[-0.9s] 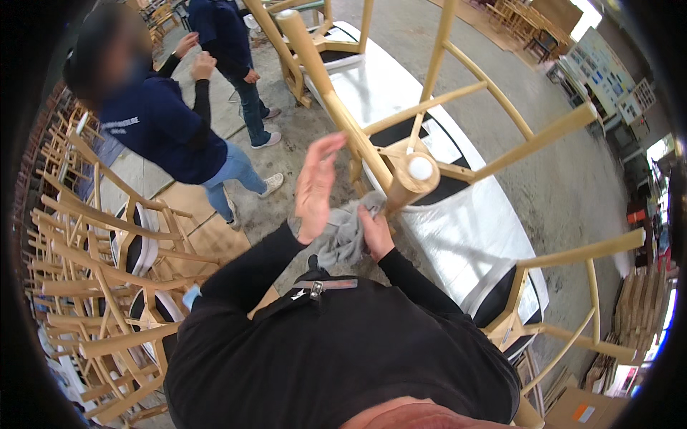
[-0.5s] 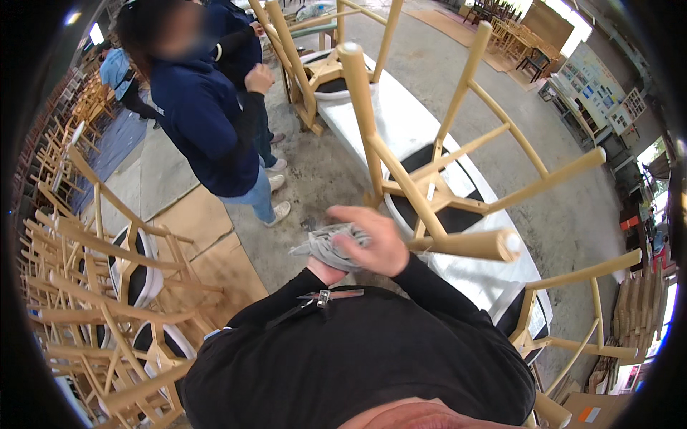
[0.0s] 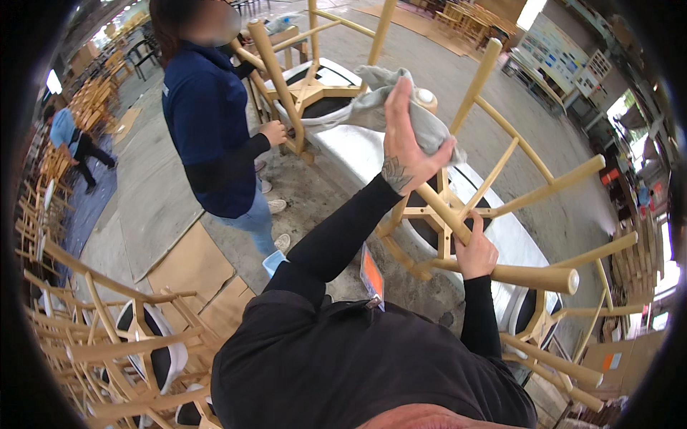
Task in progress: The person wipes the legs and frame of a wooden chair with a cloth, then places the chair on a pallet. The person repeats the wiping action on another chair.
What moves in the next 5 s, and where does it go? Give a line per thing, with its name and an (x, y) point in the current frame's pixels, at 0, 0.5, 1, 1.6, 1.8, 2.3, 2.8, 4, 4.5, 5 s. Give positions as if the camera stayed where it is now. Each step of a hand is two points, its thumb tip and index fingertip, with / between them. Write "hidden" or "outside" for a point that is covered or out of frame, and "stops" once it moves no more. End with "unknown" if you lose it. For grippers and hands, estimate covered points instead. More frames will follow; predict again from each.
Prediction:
grey wiping cloth: (406, 109) (412, 184) (422, 164) (408, 187) (420, 145) (394, 188) (386, 223) (374, 152) (395, 93) (451, 70)
left hand: (445, 143)/(404, 82) (423, 175)/(408, 152) (436, 167)/(396, 122) (378, 149)/(386, 146) (430, 148)/(376, 105) (367, 162)/(371, 143) (399, 229)/(392, 203) (365, 141)/(378, 142) (365, 68)/(391, 69) (504, 53)/(504, 46)
right hand: (456, 240)/(473, 216) (465, 240)/(479, 213) (458, 249)/(474, 218) (458, 249)/(476, 219) (455, 252)/(473, 220) (456, 250)/(474, 218) (455, 248)/(474, 217) (465, 253)/(477, 237) (461, 254)/(469, 241) (466, 201)/(489, 214)

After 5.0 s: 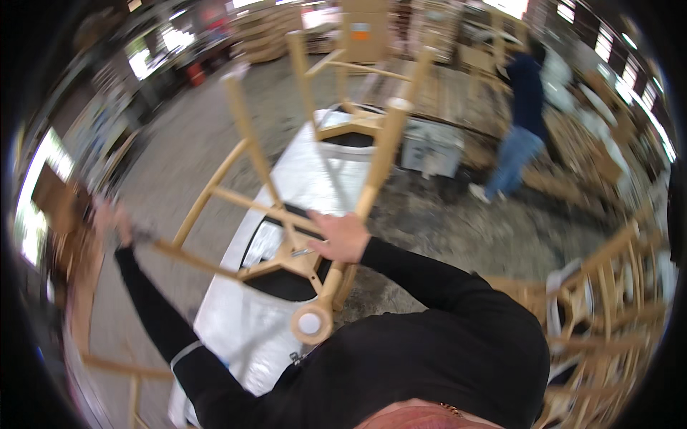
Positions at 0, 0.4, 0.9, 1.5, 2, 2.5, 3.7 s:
grey wiping cloth: (149, 282) (121, 231) (150, 241) (150, 239) (157, 241) (155, 224) (209, 263)
left hand: (112, 203)/(103, 201) (99, 196)/(103, 187) (163, 235)/(151, 228) (140, 211)/(125, 208) (147, 218)/(132, 215) (155, 236)/(144, 229) (213, 251)/(195, 252)
right hand: (315, 245)/(316, 214) (325, 238)/(332, 232) (333, 236)/(342, 232) stops

